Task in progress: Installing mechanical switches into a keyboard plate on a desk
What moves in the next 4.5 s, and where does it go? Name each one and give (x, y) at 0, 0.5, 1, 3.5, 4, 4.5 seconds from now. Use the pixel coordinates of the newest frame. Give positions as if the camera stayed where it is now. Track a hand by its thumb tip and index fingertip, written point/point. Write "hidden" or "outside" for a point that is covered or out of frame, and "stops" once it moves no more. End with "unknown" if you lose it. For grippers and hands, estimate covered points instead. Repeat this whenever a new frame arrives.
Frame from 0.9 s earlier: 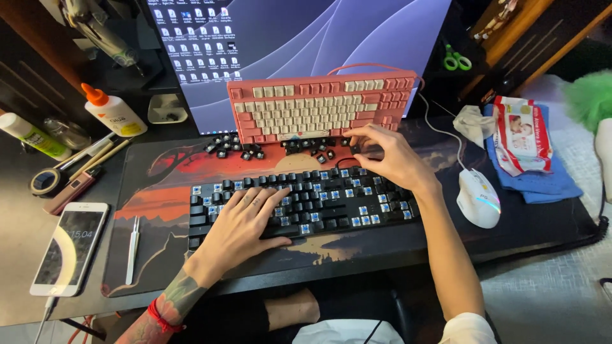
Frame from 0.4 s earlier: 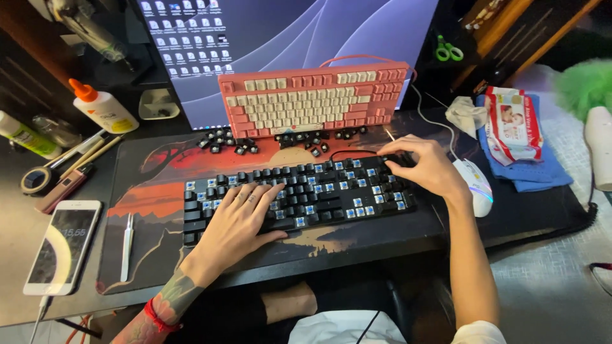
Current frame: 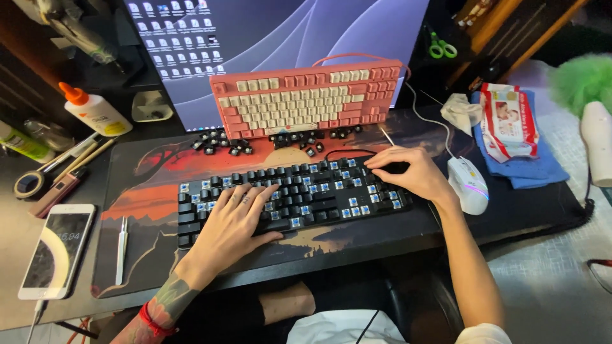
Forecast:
right hand: (373, 172)/(368, 168) (373, 176)/(370, 176) (376, 178)/(365, 171) (280, 287)/(263, 225) (272, 291)/(256, 253) (275, 309)/(257, 296)

